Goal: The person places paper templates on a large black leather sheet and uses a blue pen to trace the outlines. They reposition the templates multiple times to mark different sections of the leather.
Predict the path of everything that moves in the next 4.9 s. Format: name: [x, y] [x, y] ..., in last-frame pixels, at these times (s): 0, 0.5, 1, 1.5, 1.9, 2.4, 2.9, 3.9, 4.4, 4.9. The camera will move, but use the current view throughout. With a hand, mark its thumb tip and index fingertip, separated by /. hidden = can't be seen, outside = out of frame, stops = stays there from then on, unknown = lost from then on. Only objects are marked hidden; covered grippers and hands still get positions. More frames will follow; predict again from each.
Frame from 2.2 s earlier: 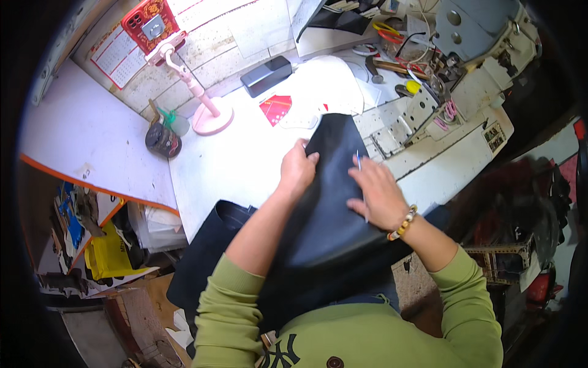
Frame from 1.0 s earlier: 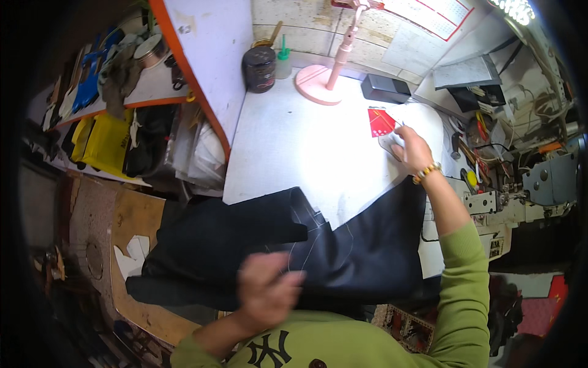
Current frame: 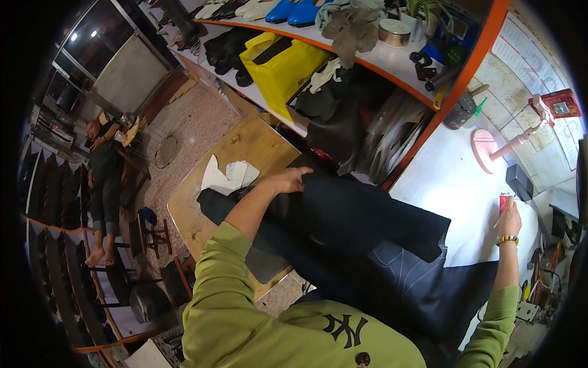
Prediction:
large black leather sheet: [349, 237] [355, 239] [354, 237] [351, 229] [350, 235] [337, 213] [335, 206] [346, 218] [345, 222] [336, 229]
red and white paper template: [505, 202] [504, 202] [517, 198] [467, 278] [447, 281] [446, 274] [443, 272] [369, 273] [342, 273] [328, 270]
blue pen: [499, 221] [497, 237] [493, 261] [484, 295] [462, 308] [465, 291] [461, 291] [421, 292] [392, 284] [378, 282]
left hand: [302, 191]/[311, 173] [323, 184]/[329, 168] [337, 169]/[340, 154] [297, 161]/[300, 157] [295, 172]/[294, 167] [236, 145]/[240, 143] [223, 124]/[226, 123] [261, 245]/[258, 244] [252, 236]/[245, 235] [321, 280]/[312, 254]
right hand: [506, 210]/[509, 202] [504, 215]/[505, 207] [527, 208]/[529, 199] [474, 293]/[483, 284] [452, 300]/[462, 291] [453, 288]/[461, 277] [451, 287]/[459, 277] [405, 283]/[407, 275] [381, 279]/[380, 272] [369, 275]/[366, 270]

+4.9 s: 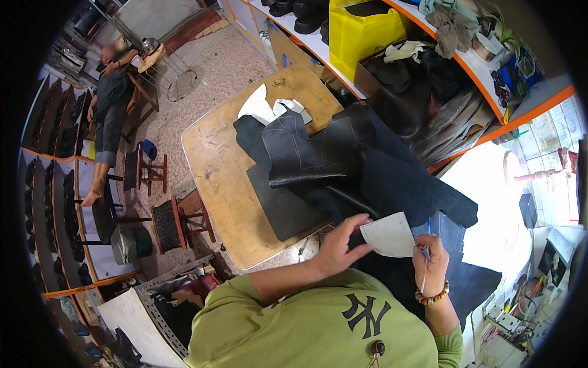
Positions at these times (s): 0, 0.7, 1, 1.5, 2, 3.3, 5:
red and white paper template: [389, 236] [305, 146] [302, 143] [323, 134] [328, 127] [268, 128] [264, 144]
blue pen: [426, 256] [432, 270] [430, 270] [429, 269] [427, 268] [467, 283] hidden
left hand: [369, 246]/[366, 216] [284, 157]/[287, 160] [291, 154]/[286, 150] [303, 160]/[311, 143] [321, 111]/[322, 105] [255, 133]/[251, 124] [255, 127]/[260, 124]
right hand: [417, 248]/[419, 242] [420, 263]/[426, 256] [418, 265]/[424, 257] [417, 265]/[423, 257] [417, 262]/[420, 256] [460, 274]/[462, 274] unknown

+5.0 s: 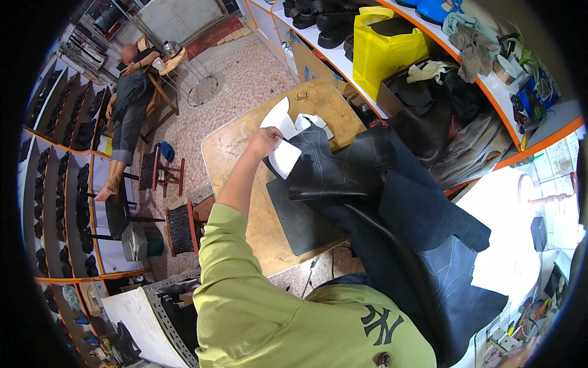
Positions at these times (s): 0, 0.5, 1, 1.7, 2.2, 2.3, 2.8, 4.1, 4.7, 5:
large black leather sheet: [395, 219] [395, 219] [395, 219] [395, 219] [395, 219] [395, 219] [393, 216] [403, 236] [434, 250] [467, 249]
red and white paper template: [285, 158] [302, 167] [303, 154] [302, 151] [297, 139] [293, 145] [320, 191] [300, 177] [330, 193] [370, 172]
blue pen: hidden hidden hidden hidden hidden hidden hidden hidden [498, 224] [559, 236]
left hand: [277, 141]/[282, 139] [311, 151]/[310, 148] [323, 169]/[324, 165] [317, 167]/[313, 164] [292, 138]/[293, 137] [283, 130]/[287, 128] [320, 172]/[315, 169] [304, 165]/[307, 162] [353, 176]/[358, 149] [399, 163]/[404, 131]

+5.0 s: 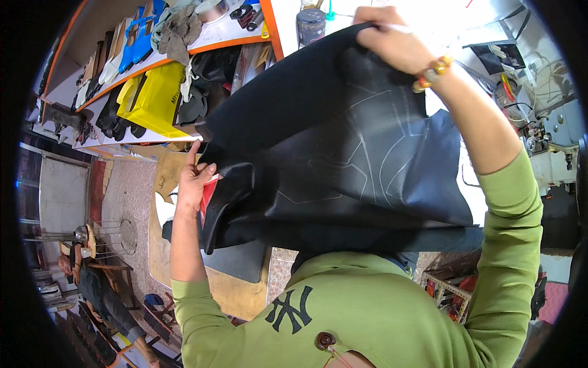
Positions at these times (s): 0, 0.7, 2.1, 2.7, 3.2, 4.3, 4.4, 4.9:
large black leather sheet: [335, 152] [302, 159] [302, 153] [362, 160] [355, 133] [387, 197] [388, 196] [399, 179]
red and white paper template: [209, 195] [159, 153] [137, 147] [250, 134] [213, 48] [166, 225] [167, 215] [416, 180]
blue pen: [395, 27] hidden hidden outside outside [445, 188] [445, 188] [445, 193]
left hand: [216, 168]/[201, 143] [165, 108]/[168, 119] [154, 107]/[149, 122] [269, 99]/[259, 42] [258, 2]/[240, 28] [163, 182]/[159, 183] [169, 168]/[166, 168] [420, 159]/[429, 143]
right hand: [358, 33]/[356, 29] [460, 26]/[457, 16] outside/[431, 2] [402, 9]/[412, 20] [411, 4]/[438, 23] [436, 190]/[444, 178] stops

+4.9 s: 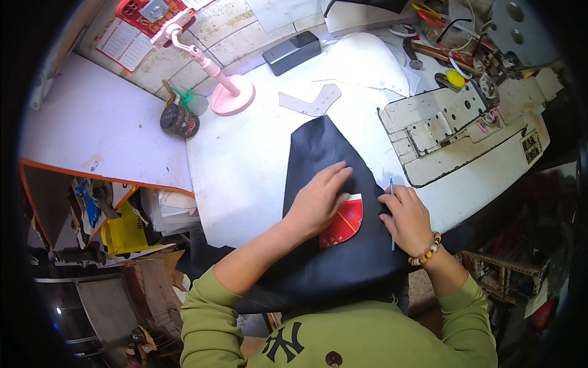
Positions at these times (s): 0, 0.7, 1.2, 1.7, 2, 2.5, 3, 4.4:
red and white paper template: [343, 222] [325, 187] [319, 147] [316, 146] [315, 143] [320, 152] [321, 145] [314, 144]
blue pen: [392, 213] [342, 190] [332, 166] [334, 171] [335, 169] [348, 153] [361, 146] [353, 150]
left hand: [339, 194]/[343, 168] [301, 154]/[295, 130] [319, 173]/[309, 143] [312, 174]/[312, 161] [314, 171]/[315, 159] [310, 167]/[317, 149] [331, 160]/[331, 139] [331, 166]/[328, 150]
right hand: [385, 217]/[384, 200] [340, 208]/[326, 181] [330, 166]/[322, 156] [332, 170]/[325, 163] [332, 167]/[326, 160] [338, 156]/[332, 152] [344, 144]/[344, 136] [342, 146]/[338, 139]

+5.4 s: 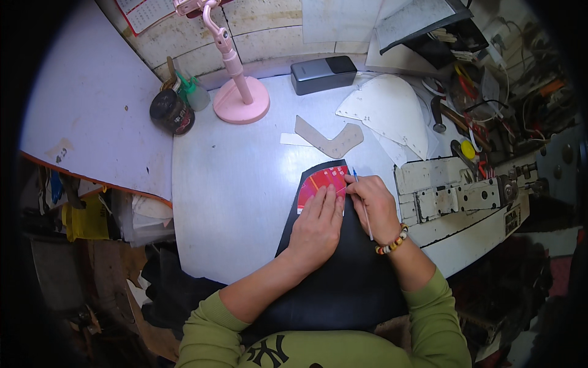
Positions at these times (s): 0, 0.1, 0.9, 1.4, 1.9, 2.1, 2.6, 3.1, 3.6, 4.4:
red and white paper template: [322, 188] [323, 188] [324, 189] [324, 190] [323, 189] [323, 191] [323, 187] [328, 187] [327, 187] [335, 189]
blue pen: [363, 203] [364, 202] [369, 189] [370, 187] [366, 190] [365, 190] [379, 171] [380, 196] [362, 230] [370, 210]
left hand: [338, 217]/[338, 198] [339, 221]/[339, 198] [338, 225]/[346, 202] [342, 222]/[347, 203] [342, 224]/[348, 205] [342, 224]/[347, 205] [346, 232]/[341, 201] [320, 206]/[333, 191] [316, 193]/[333, 180] [325, 182]/[320, 187]
right hand: [354, 194]/[352, 189] [356, 192]/[352, 188] [358, 183]/[351, 171] [359, 182]/[352, 168] [354, 186]/[349, 173] [355, 187]/[349, 174] [376, 167]/[370, 154] [382, 188]/[371, 181] [350, 225]/[348, 211] [357, 213]/[365, 196]

